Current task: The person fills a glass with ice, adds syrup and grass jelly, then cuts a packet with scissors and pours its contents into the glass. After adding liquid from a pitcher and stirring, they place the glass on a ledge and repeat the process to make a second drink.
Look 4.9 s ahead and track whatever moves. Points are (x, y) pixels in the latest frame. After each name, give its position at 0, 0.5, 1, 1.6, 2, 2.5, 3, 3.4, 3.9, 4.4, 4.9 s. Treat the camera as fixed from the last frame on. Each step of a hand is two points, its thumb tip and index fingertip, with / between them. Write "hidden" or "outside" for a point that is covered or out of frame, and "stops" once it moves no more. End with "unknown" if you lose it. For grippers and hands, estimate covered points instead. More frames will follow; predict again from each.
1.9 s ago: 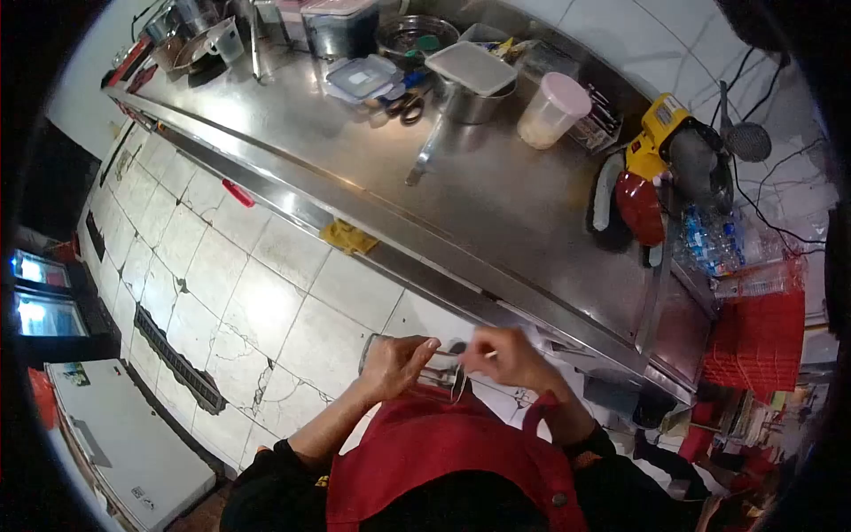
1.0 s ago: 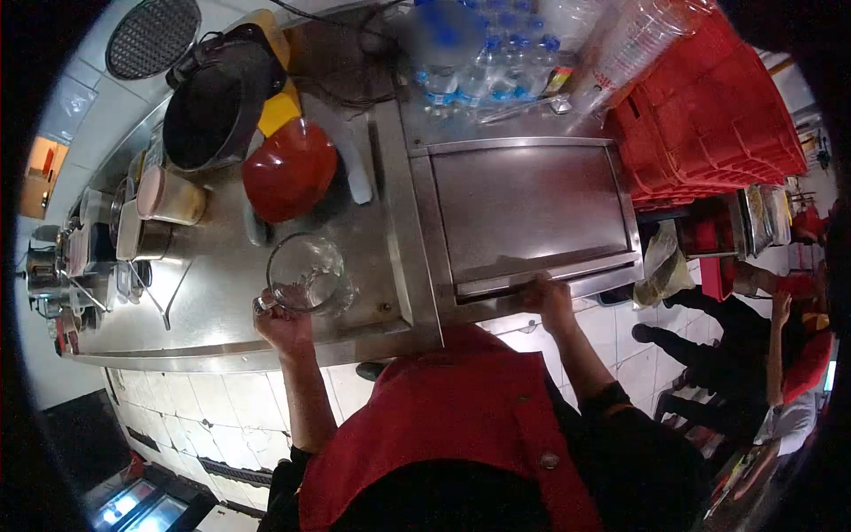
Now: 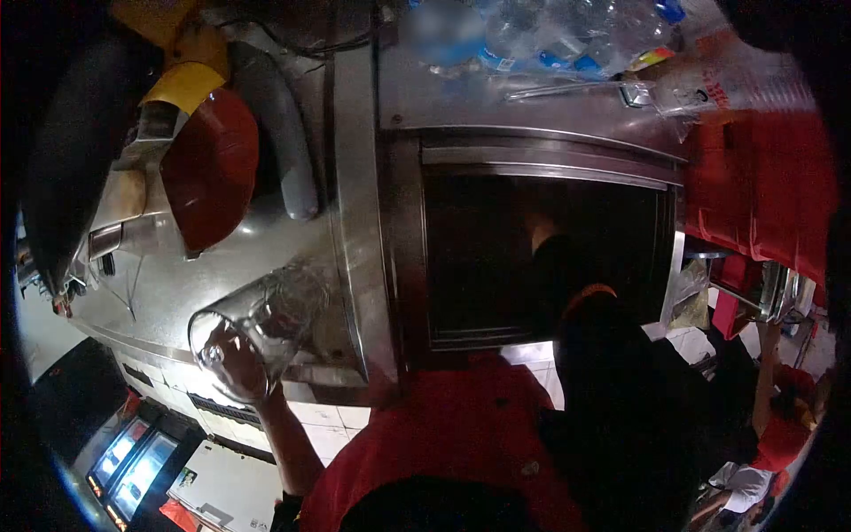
metal ice scoop: hidden hidden hidden hidden hidden hidden (496, 258) (517, 248) (518, 245) (543, 281) (365, 294)
clump of ice: hidden hidden hidden hidden hidden hidden (475, 255) (496, 230) (501, 234) (540, 331) (115, 343)
left hand: (231, 347)/(229, 335) (260, 363)/(241, 354) (263, 369)/(244, 359) (268, 370)/(249, 360) (268, 368)/(248, 360) (284, 377)/(266, 367) (277, 363)/(243, 343) (315, 478)/(312, 484) (552, 335)/(566, 321) (562, 367)/(579, 306) (100, 352)/(100, 313)
right hand: (509, 222)/(517, 217) (503, 239)/(511, 237) (508, 250)/(515, 248) (500, 248)/(508, 247) (498, 245)/(505, 245) (497, 254)/(503, 255) (528, 241)/(528, 244) (546, 290)/(553, 278) (556, 321)/(547, 306) (568, 318)/(564, 312) (498, 358)/(478, 252)

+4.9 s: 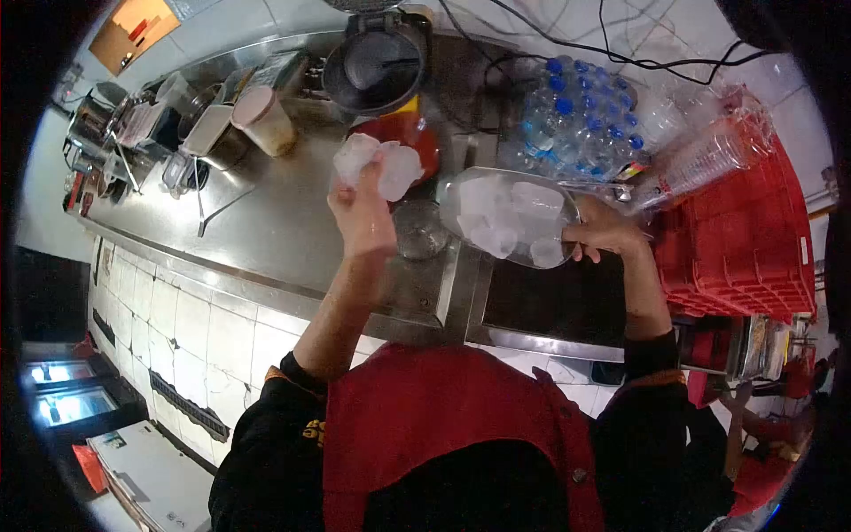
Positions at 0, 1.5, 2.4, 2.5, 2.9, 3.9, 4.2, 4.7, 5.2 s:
clear glass mug: (420, 230) (420, 230) (420, 230) (420, 230) (410, 236) (213, 302) (183, 275) (141, 257) (115, 213)
metal ice scoop: (512, 217) (504, 183) hidden hidden hidden hidden hidden hidden hidden
clump of ice: (378, 165) (356, 181) hidden hidden hidden hidden hidden hidden hidden
left hand: (376, 156)/(369, 147) (345, 175)/(346, 161) (425, 226)/(414, 190) (395, 229)/(381, 209) (375, 225)/(375, 254) (170, 316)/(172, 328) (153, 293)/(156, 303) (122, 274)/(122, 287) (100, 225)/(100, 230)
right hand: (566, 235)/(556, 211) (566, 167)/(559, 161) (560, 299)/(562, 303) (552, 305)/(555, 306) (541, 299)/(545, 301) (323, 251)/(339, 249) (240, 226)/(266, 228) (130, 187)/(141, 184) (106, 164)/(110, 157)

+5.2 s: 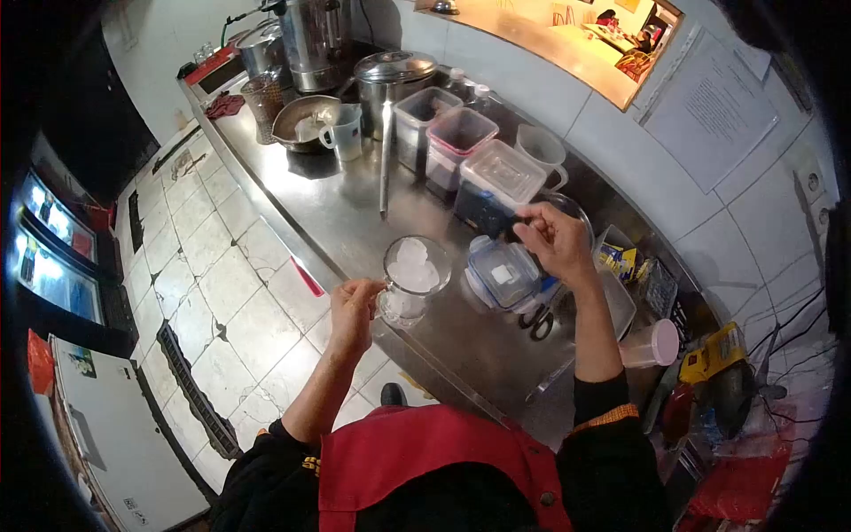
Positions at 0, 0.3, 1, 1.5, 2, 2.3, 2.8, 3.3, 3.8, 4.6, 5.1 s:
clear glass mug: (411, 279) (412, 228) (412, 176) (419, 173) (418, 173) (418, 178) (421, 188) (427, 203) (426, 205) (435, 206) (438, 206)
small metal ladle: hidden (455, 149) (477, 144) (449, 121) (409, 104) (409, 116) (450, 139) (462, 148) stops
translucent rectangular container lid: (504, 172) (504, 172) (504, 172) (504, 172) (504, 172) (504, 172) (504, 172) (501, 167) (542, 211) (510, 259) (510, 259)
blue plastic spoon: hidden hidden (483, 189) (483, 189) (483, 189) (483, 189) (483, 189) (483, 189) (483, 189) (511, 171) (511, 155)
left hand: (378, 283)/(378, 296) (384, 229)/(383, 242) (390, 168)/(391, 176) (399, 164)/(403, 171) (398, 162)/(400, 171) (396, 166)/(400, 172) (393, 178)/(394, 188) (397, 192)/(385, 201) (396, 192)/(387, 207) (408, 204)/(399, 215) (410, 203)/(401, 214)
right hand: (519, 228)/(524, 216) (453, 151)/(461, 139) (498, 120)/(500, 122) (509, 84)/(509, 83) (430, 112)/(426, 103) (405, 158)/(396, 152) (451, 127)/(452, 116) (490, 189)/(508, 165) (545, 244)/(551, 224) (510, 187)/(526, 185) (537, 178)/(534, 164)

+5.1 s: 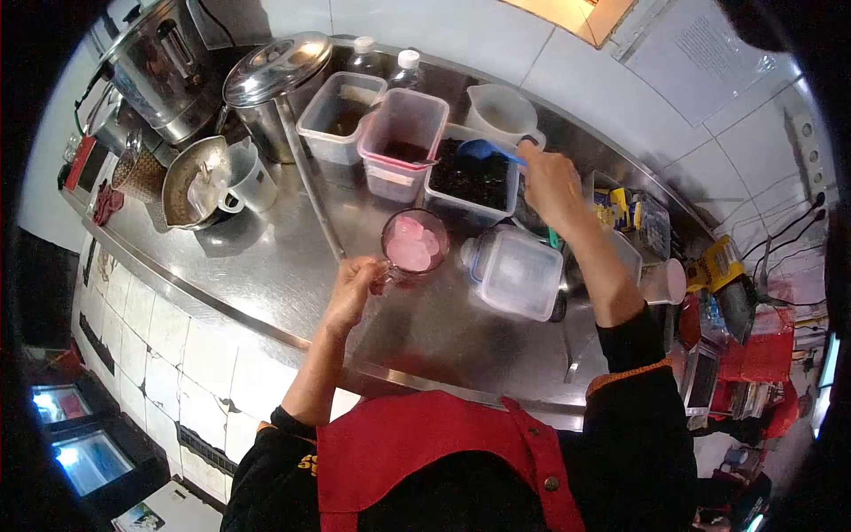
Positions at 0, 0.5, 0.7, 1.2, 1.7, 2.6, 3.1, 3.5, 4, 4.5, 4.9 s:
clear glass mug: (414, 246) (416, 245) (418, 244) (432, 234) stops
blue plastic spoon: (489, 150) (489, 137) (501, 156) (514, 181) (519, 172) (516, 174) (492, 202) (474, 218) (454, 206) (478, 177) (491, 167)
left hand: (381, 263)/(377, 282) (386, 263)/(386, 283) (390, 267)/(388, 286) (411, 253)/(405, 277) (406, 250)/(411, 271) (406, 259)/(414, 274) (405, 256)/(402, 261) (399, 251)/(398, 245) (399, 248)/(398, 241) (402, 249)/(398, 215) (403, 250)/(400, 216)
right hand: (530, 173)/(521, 153) (539, 168)/(520, 146) (535, 173)/(523, 158) (539, 169)/(532, 175) (546, 160)/(539, 167) (541, 162)/(536, 169) (534, 201)/(524, 199) (509, 235)/(501, 222) (506, 239)/(502, 225) (540, 193)/(522, 189) (510, 190)/(509, 176)

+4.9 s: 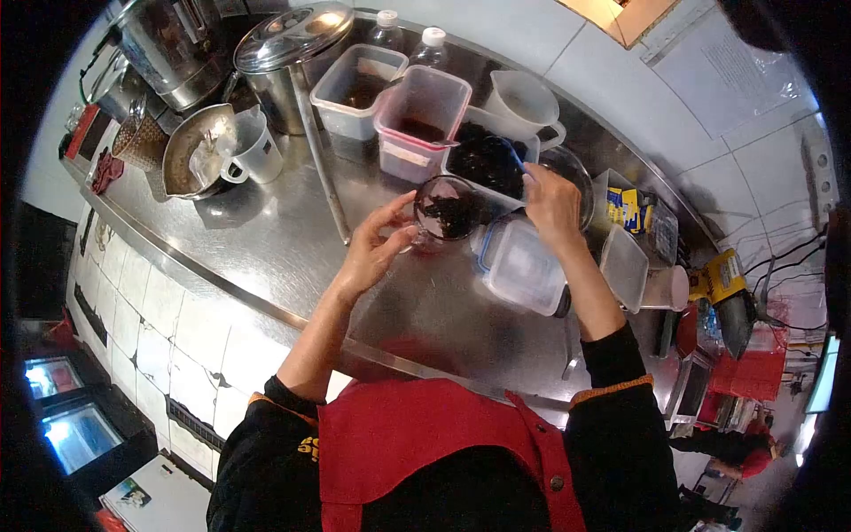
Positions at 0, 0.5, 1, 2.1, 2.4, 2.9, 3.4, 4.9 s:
clear glass mug: (443, 214) (442, 214) (443, 215) (442, 214) (443, 214) (444, 214) (437, 213) (421, 237)
blue plastic spoon: (512, 154) (522, 163) (515, 166) (477, 198) (478, 192) (474, 190) (504, 152) (512, 167)
black-handled scissors: (564, 305) (564, 305) (564, 305) hidden hidden hidden hidden (594, 319)
left hand: (416, 233)/(414, 197) (414, 233)/(413, 197) (415, 233)/(412, 196) (413, 233)/(413, 198) (415, 232)/(413, 196) (413, 233)/(414, 198) (413, 231)/(414, 198) (530, 297)/(539, 303)
right hand: (529, 180)/(529, 166) (551, 161)/(547, 164) (556, 159)/(547, 163) (518, 252)/(516, 233) (518, 252)/(518, 231) (514, 250)/(513, 226) (549, 189)/(540, 180) (593, 298)/(586, 306)

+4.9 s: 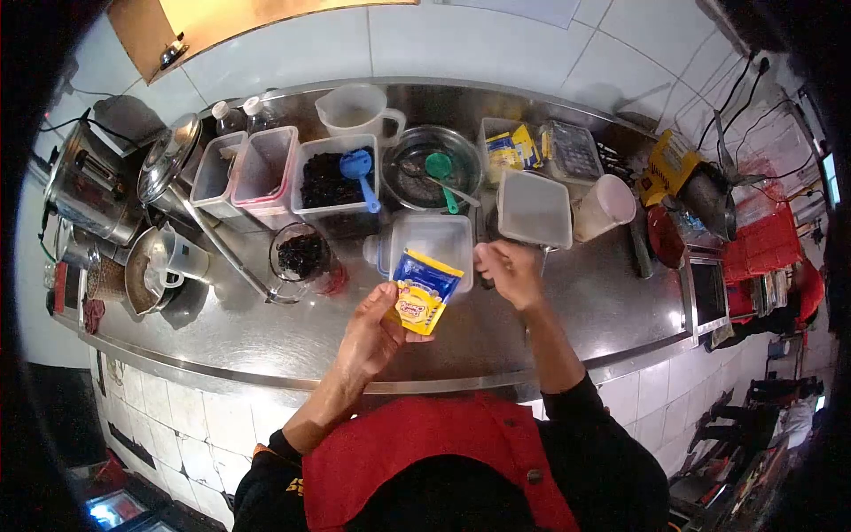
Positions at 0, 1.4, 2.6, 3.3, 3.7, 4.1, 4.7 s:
yellow and blue packet: (423, 291) (145, 312) (124, 303) (133, 292) (217, 237) (258, 234) (265, 227)
black-handled scissors: (485, 277) (242, 372) (125, 298) (257, 348) (301, 357) stops
left hand: (388, 285)/(410, 286) (126, 325)/(141, 310) (111, 314)/(120, 303) (124, 311)/(129, 296) (184, 236)/(204, 223) (242, 223)/(252, 211) (247, 225)/(245, 231)
right hand: (473, 257)/(476, 267) (245, 365)/(268, 352) (120, 306)/(141, 300) (274, 360)/(288, 343) (296, 338)/(318, 344) (254, 236)/(283, 213) (275, 228)/(286, 216)

